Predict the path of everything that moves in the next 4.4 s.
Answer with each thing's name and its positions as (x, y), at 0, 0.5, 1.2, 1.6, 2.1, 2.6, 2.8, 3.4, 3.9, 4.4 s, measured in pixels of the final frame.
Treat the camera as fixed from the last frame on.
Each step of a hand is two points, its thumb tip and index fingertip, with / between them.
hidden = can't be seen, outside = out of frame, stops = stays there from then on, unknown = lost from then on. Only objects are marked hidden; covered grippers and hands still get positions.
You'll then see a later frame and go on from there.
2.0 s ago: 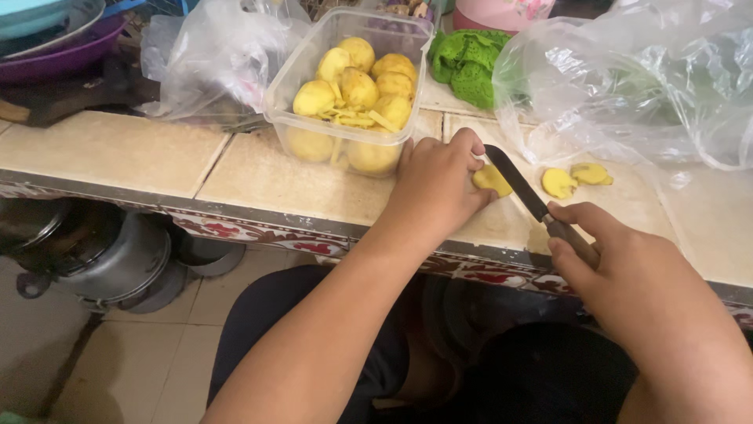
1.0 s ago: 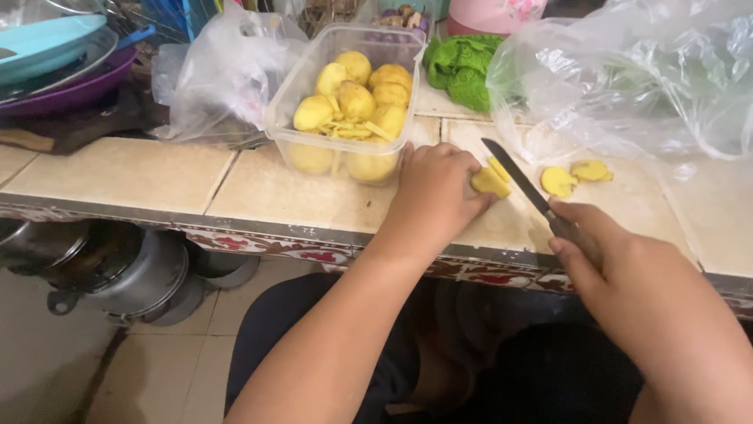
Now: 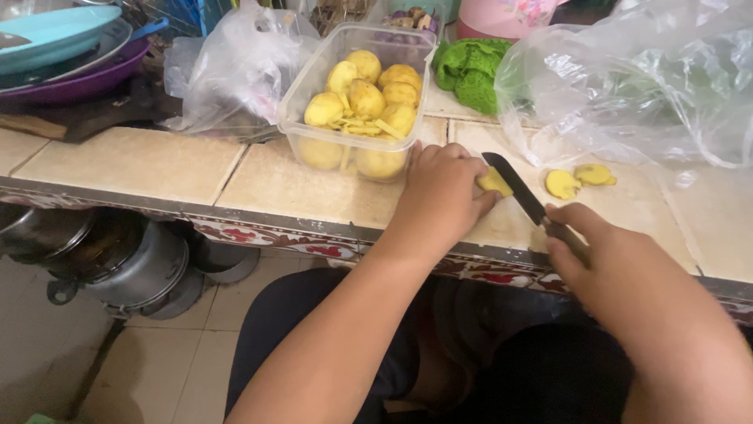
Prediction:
black-bladed kitchen knife: (535, 211) (535, 198) (529, 207) (523, 199) (528, 203) (528, 209) (524, 210) (535, 199) (542, 202) (541, 200)
left hand: (495, 199)/(484, 176) (499, 198)/(476, 172) (496, 196)/(479, 181) (498, 196)/(482, 179) (500, 197)/(481, 186) (497, 197)/(479, 191) (497, 197)/(481, 184) (494, 193)/(479, 180) (492, 188)/(485, 157) (493, 197)/(500, 162)
right hand: (554, 250)/(557, 222) (544, 238)/(556, 211) (540, 246)/(552, 217) (528, 234)/(536, 208) (535, 242)/(544, 210) (535, 246)/(544, 218) (531, 244)/(542, 221) (548, 240)/(556, 211) (560, 249)/(569, 218) (558, 240)/(565, 212)

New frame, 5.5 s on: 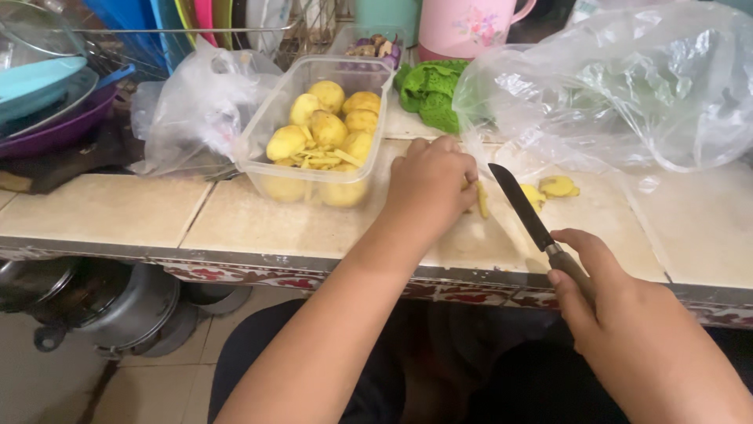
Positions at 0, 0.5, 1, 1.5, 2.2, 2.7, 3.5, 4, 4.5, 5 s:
black-bladed kitchen knife: (540, 233) (532, 233) (503, 242) (501, 242) (496, 237) (477, 217) (488, 234) (481, 233) (518, 200) (555, 189)
yellow potato slice: (481, 198) (474, 198) (466, 198) (468, 197) (467, 197) (464, 193) (459, 193) (461, 192) (472, 193) (479, 202)
left hand: (472, 194)/(469, 185) (462, 185)/(461, 172) (444, 225)/(453, 209) (450, 228)/(456, 211) (449, 226)/(454, 208) (449, 225)/(453, 208) (447, 221)/(442, 221) (446, 223)/(449, 209) (453, 204)/(471, 163) (469, 209)/(471, 195)
right hand: (559, 282)/(569, 246) (549, 278)/(559, 248) (526, 290)/(528, 254) (525, 289)/(525, 258) (516, 282)/(523, 260) (486, 259)/(495, 228) (507, 278)/(508, 253) (494, 271)/(499, 241) (533, 243)/(536, 201) (570, 241)/(563, 197)

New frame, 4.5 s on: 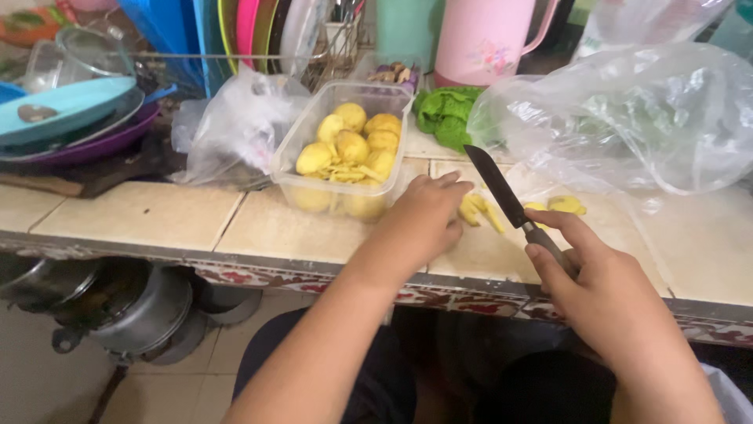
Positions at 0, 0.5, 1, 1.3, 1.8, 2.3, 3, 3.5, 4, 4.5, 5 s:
black-bladed kitchen knife: (518, 216) (551, 207) (560, 207) (557, 211) (554, 211) (555, 213) (545, 215) stops
yellow potato slice: (475, 210) (484, 218) (464, 214) (459, 217) (458, 225) (453, 218) (334, 127) (336, 166) stops
left hand: (458, 219)/(474, 182) (472, 224)/(474, 211) (477, 184)/(468, 179) (476, 200)/(465, 198) (456, 234)/(463, 212) (458, 212)/(463, 199) (340, 143)/(336, 126) (396, 213)/(402, 195) (431, 251)/(456, 228) (433, 238)/(448, 228) (444, 244)/(447, 233)
right hand: (532, 255)/(534, 217) (566, 253)/(559, 214) (574, 250)/(567, 211) (573, 255)/(562, 216) (572, 255)/(559, 218) (572, 257)/(561, 218) (564, 256)/(558, 223) stops

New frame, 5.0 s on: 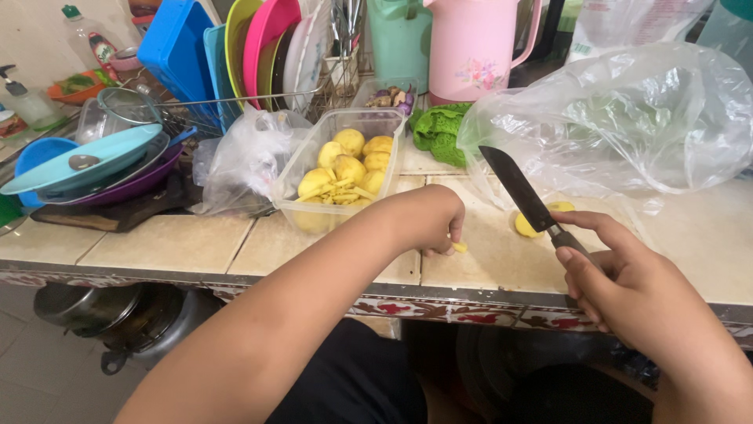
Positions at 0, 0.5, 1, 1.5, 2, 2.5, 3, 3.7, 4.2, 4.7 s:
black-bladed kitchen knife: (541, 218) (542, 220) (547, 217) (539, 216) (541, 217) (595, 186) (629, 177) (548, 206) (499, 216) (507, 218)
yellow potato slice: (527, 224) (527, 224) (527, 224) (527, 224) (527, 224) (527, 224) (527, 224) (479, 217) (473, 209) (471, 223)
left hand: (448, 253)/(450, 242) (449, 252)/(449, 247) (416, 184)/(416, 173) (351, 198)/(338, 184) (349, 190)/(344, 172) (350, 146)/(351, 137) (504, 219)/(499, 196) (472, 217)/(470, 209) (464, 209)/(463, 201) (464, 225)/(466, 193)
right hand: (562, 262)/(553, 226) (563, 263)/(553, 228) (570, 261)/(559, 222) (559, 256)/(556, 222) (561, 255)/(558, 222) (605, 225)/(612, 191) (636, 220)/(649, 185) (559, 248)/(564, 211) (504, 251)/(514, 218) (516, 255)/(521, 219)

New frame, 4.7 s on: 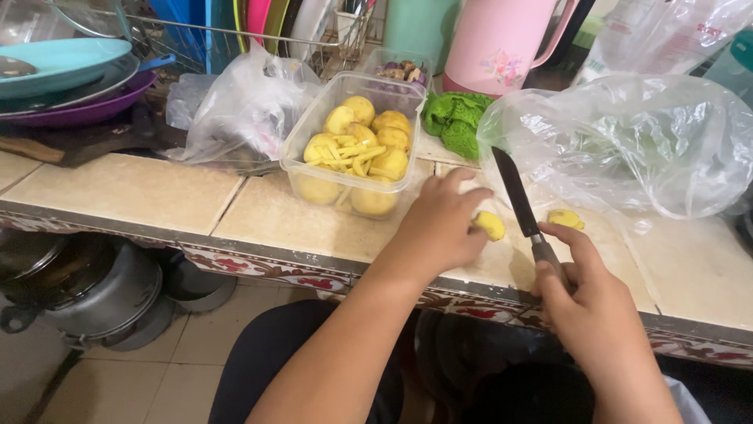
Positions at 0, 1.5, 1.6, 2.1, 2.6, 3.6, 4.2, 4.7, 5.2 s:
black-bladed kitchen knife: (529, 226) (518, 253) (517, 251) (525, 245) (519, 255) (515, 239) (516, 244) (514, 251) (507, 241)
left hand: (479, 225)/(487, 192) (490, 235)/(480, 231) (489, 235)/(480, 231) (488, 235)/(478, 231) (487, 237)/(476, 232) (485, 233)/(477, 221) (485, 233)/(471, 215) (478, 230)/(467, 213) (481, 227)/(468, 215)
right hand: (535, 266)/(543, 229) (536, 308)/(543, 281) (529, 300)/(540, 280) (547, 288)/(552, 271) (544, 296)/(548, 283) (532, 279)/(543, 263) (536, 288)/(541, 264) (535, 291)/(542, 273) (524, 276)/(534, 261)

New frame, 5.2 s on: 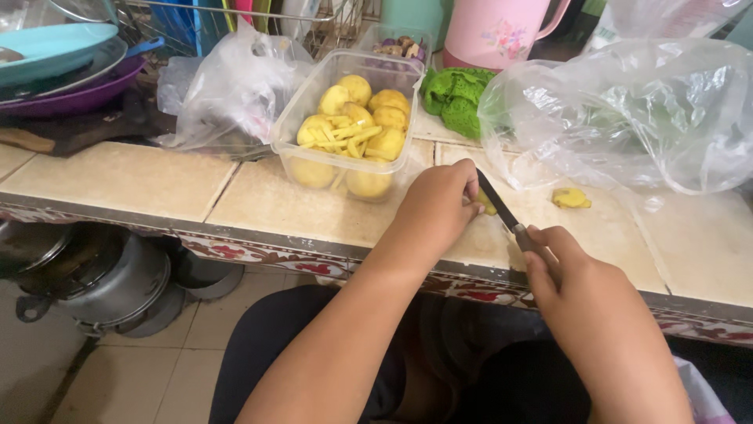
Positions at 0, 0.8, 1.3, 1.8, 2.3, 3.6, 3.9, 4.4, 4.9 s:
black-bladed kitchen knife: (509, 219) (509, 227) (508, 213) (507, 226) (514, 207) (576, 199) (567, 208) (554, 211) (552, 217)
left hand: (482, 206)/(469, 194) (477, 207)/(466, 191) (477, 206)/(466, 191) (475, 204)/(465, 187) (482, 205)/(469, 186) (505, 269)/(480, 258) (505, 234)/(472, 240) (390, 68)/(384, 86) (372, 84)/(364, 92)
right hand: (527, 255)/(538, 239) (521, 264)/(532, 248) (524, 254)/(534, 233) (519, 263)/(530, 245) (532, 244)/(541, 227) (603, 255)/(609, 227) (594, 260)/(602, 230) (588, 266)/(593, 236) (583, 268)/(588, 235)

